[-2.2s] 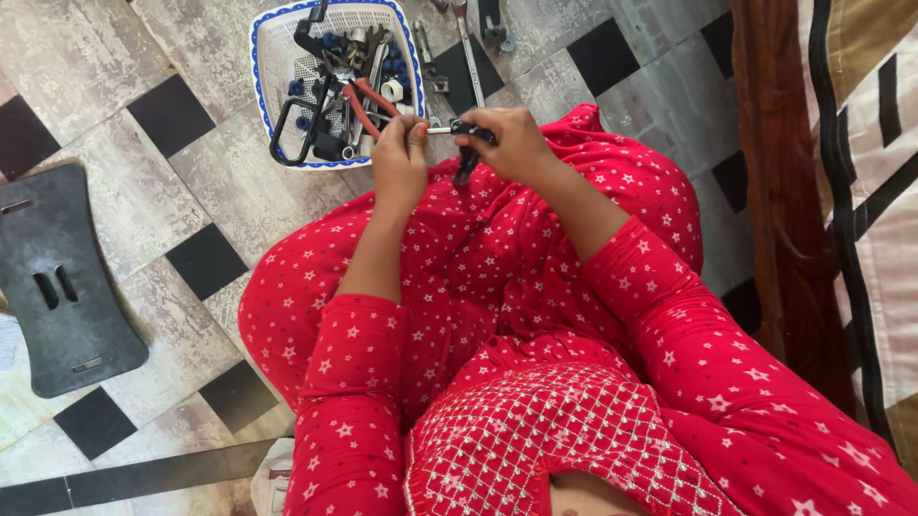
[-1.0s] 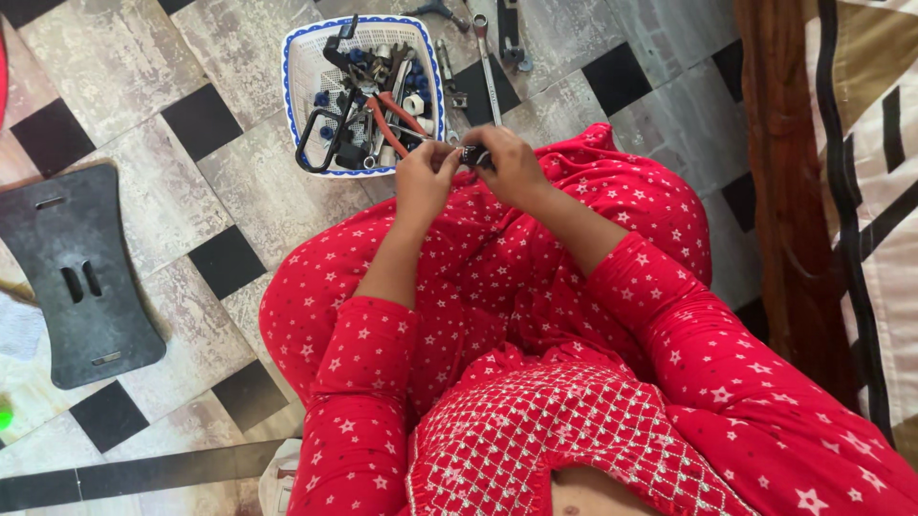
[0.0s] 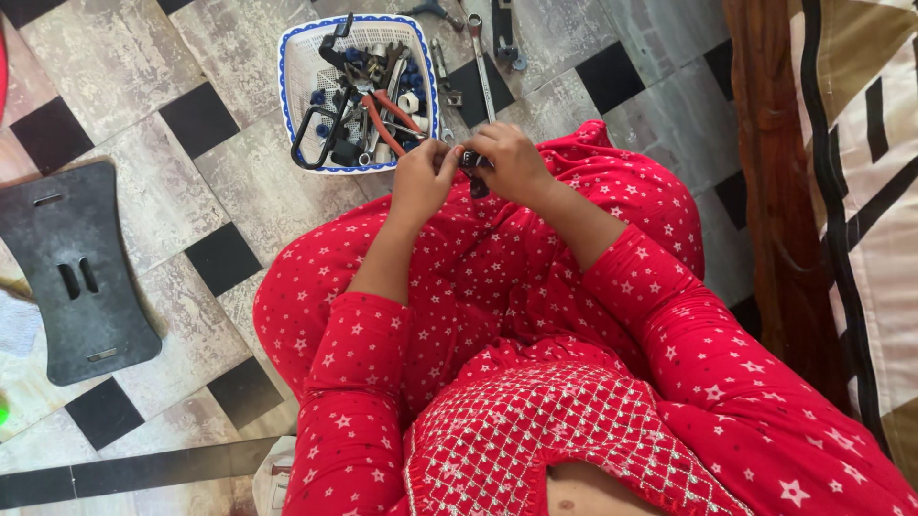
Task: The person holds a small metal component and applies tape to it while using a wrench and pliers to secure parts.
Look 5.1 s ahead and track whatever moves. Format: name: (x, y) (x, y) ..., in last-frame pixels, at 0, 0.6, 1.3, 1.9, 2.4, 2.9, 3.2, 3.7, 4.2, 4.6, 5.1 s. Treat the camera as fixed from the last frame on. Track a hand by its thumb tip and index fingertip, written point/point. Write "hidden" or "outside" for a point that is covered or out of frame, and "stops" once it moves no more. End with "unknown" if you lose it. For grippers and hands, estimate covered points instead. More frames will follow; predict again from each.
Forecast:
black metal part with dark cloth strip: (472, 165) (474, 162) (492, 117) (476, 137) (471, 161) (489, 162) (475, 150) (479, 128) (487, 145) (493, 158) (464, 173)
small silver wrench: hidden (444, 141) (453, 121) (459, 151) (443, 137) (459, 153) (448, 147) (463, 158) (457, 157) (469, 188) (451, 204)
left hand: (459, 149)/(448, 156) (439, 147)/(432, 138) (431, 134)/(430, 137) (461, 154)/(461, 160) (444, 147)/(438, 118) (453, 155)/(444, 150) (442, 153)/(434, 155) (469, 175)/(456, 167) (446, 171)/(451, 168) (464, 204)/(470, 203) (460, 203)/(465, 203)
right hand: (469, 168)/(468, 149) (470, 159)/(470, 137) (509, 88)/(509, 80) (462, 131)/(455, 133) (453, 142)/(450, 150) (466, 125)/(463, 127) (466, 137)/(460, 120) (458, 131)/(466, 132) (474, 124)/(472, 123) (502, 146)/(494, 128) (457, 179)/(458, 171)

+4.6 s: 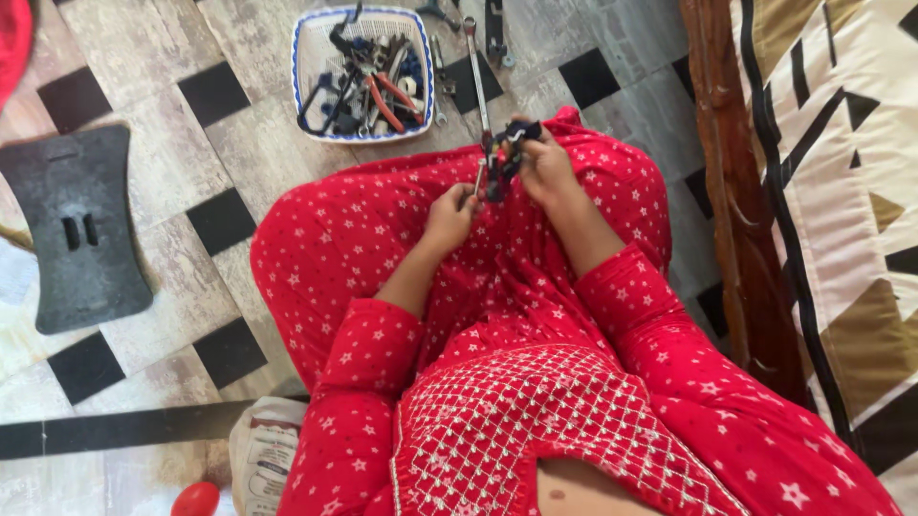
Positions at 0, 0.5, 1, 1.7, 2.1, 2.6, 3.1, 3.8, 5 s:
black metal part with dark cloth strip: (508, 151) (476, 163) (477, 163) (479, 167) (462, 167) (467, 174) (489, 156) (519, 129) hidden
small silver wrench: (479, 179) (458, 194) (459, 190) hidden hidden hidden (455, 136) (413, 114) (432, 124)
small metal fitting: (448, 87) (448, 87) (448, 87) (448, 87) (448, 87) (448, 87) (448, 87) (448, 87) (471, 108)
left hand: (473, 195)/(478, 194) (468, 193)/(473, 193) (468, 188)/(474, 187) (475, 191)/(476, 187) (455, 168)/(446, 160) (463, 174)/(455, 156) (439, 119)/(439, 102) (433, 134)/(411, 107) (447, 138)/(431, 120)
right hand: (518, 140)/(512, 120) (469, 169)/(470, 161) (485, 151)/(481, 146) (477, 160)/(476, 156) (464, 173)/(459, 174) (471, 189)/(469, 184) (487, 157)/(489, 154) (503, 100)/(513, 85) (475, 107)/(475, 107)

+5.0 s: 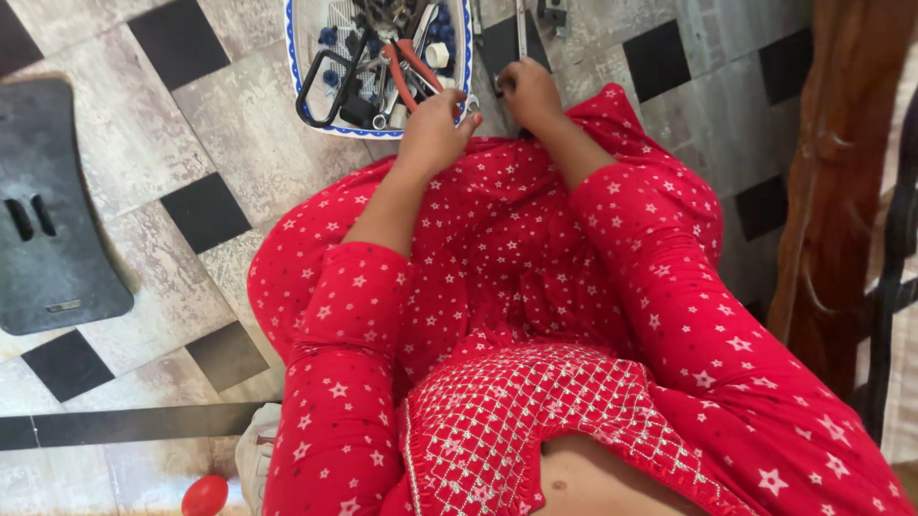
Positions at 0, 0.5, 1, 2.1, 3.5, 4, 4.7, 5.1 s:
black metal part with dark cloth strip: hidden (519, 119) (493, 113) (507, 130) (484, 150) (485, 144) (502, 121) (497, 129)
small silver wrench: (468, 103) (488, 84) stops
long silver combination wrench: (521, 29) (521, 29) (521, 29) (521, 29) (535, 12) (516, 28) stops
small metal fitting: (502, 83) (497, 152) hidden hidden hidden (478, 106) (484, 122) (496, 116)
left hand: (478, 116)/(461, 96) (488, 102)/(512, 113) (473, 102)/(492, 112) (489, 103)/(499, 110) (462, 96)/(481, 116) (471, 104)/(473, 86) (442, 87)/(487, 83) (460, 96)/(490, 86)
right hand: (505, 81)/(504, 81) (520, 115)/(516, 100) (487, 142)/(483, 121) (502, 153)/(509, 137) (537, 46)/(546, 55) (493, 96)/(488, 76) (518, 133)/(523, 94) (503, 124)/(505, 105)

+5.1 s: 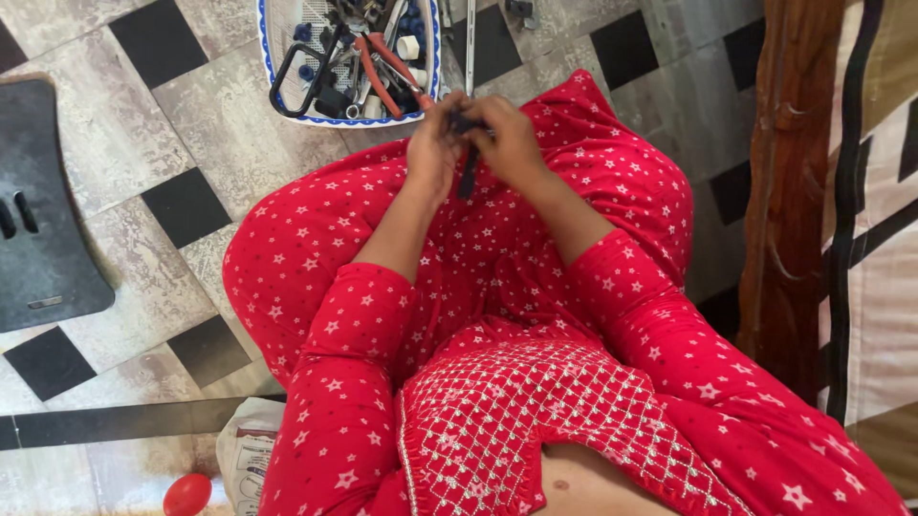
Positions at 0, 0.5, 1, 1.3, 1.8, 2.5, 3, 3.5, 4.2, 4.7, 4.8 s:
black metal part with dark cloth strip: (466, 135) (489, 122) (504, 101) (482, 128) (479, 126) (495, 126) (481, 129) (483, 140) (485, 148) stops
left hand: (430, 105)/(458, 95) (469, 115)/(466, 105) (464, 109)/(464, 105) (470, 125)/(460, 103) (484, 132)/(471, 105) (481, 119)/(466, 97) (450, 104)/(454, 95) (466, 117)/(467, 106) (466, 121)/(467, 109) (466, 120)/(476, 112) (467, 121)/(478, 110)
right hand: (471, 129)/(472, 111) (490, 104)/(493, 96) (524, 80)/(527, 73) (478, 129)/(478, 106) (488, 126)/(485, 112) (488, 133)/(495, 115) (498, 121)/(491, 106) (482, 132)/(480, 107) (473, 157)/(474, 120) (479, 150)/(489, 136) (479, 148)/(492, 134)

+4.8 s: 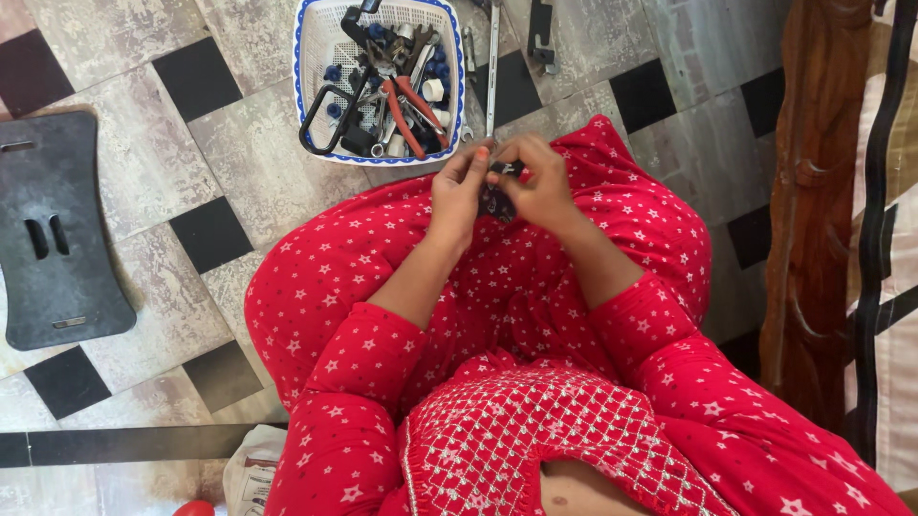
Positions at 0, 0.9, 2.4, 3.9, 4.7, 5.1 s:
left hand: (481, 152)/(491, 142) (490, 158)/(489, 147) (494, 167)/(490, 144) (463, 448)/outside (483, 180)/(476, 153) (487, 185)/(476, 156)
right hand: (492, 177)/(504, 164) (509, 153)/(524, 148) (509, 169)/(506, 143) (518, 161)/(521, 145) (503, 179)/(501, 161) (502, 184)/(504, 174)

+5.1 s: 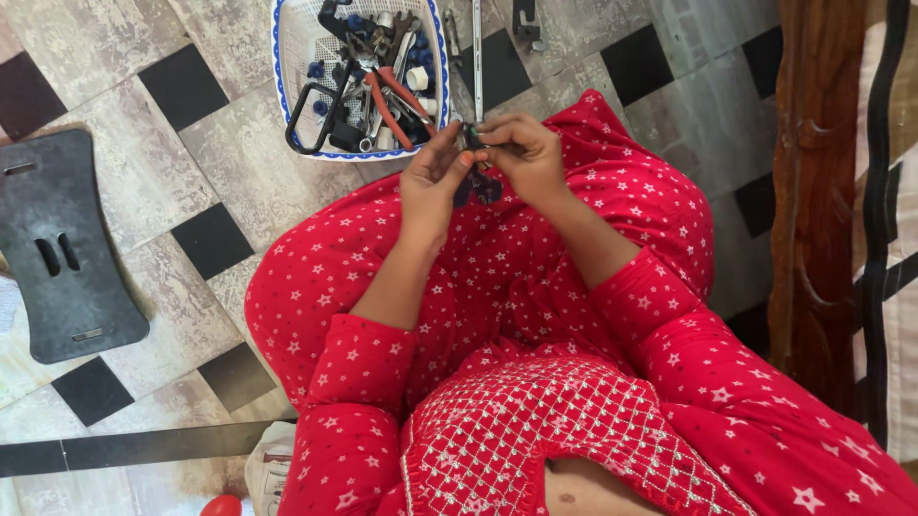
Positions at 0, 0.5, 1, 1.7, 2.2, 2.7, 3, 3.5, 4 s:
black metal part with dark cloth strip: (476, 161) (475, 140) (476, 157) (470, 151) (474, 147) (467, 158) (480, 158) (472, 162) (473, 168)
small metal fitting: hidden (451, 129) (457, 145) (452, 144) (453, 136) (452, 137) (457, 157) hidden hidden
left hand: (467, 156)/(454, 125) (449, 144)/(446, 116) (456, 158)/(453, 127) (451, 155)/(450, 121) (454, 149)/(452, 115) (454, 146)/(450, 124) (458, 165)/(455, 142) (461, 175)/(464, 157) (456, 170)/(452, 137)
right hand: (484, 153)/(484, 142) (481, 140)/(479, 107) (478, 154)/(475, 136) (471, 165)/(475, 148) (470, 148)/(476, 133) (462, 155)/(463, 141) (467, 167)/(470, 153) (473, 178)/(475, 172) (484, 143)/(477, 142)

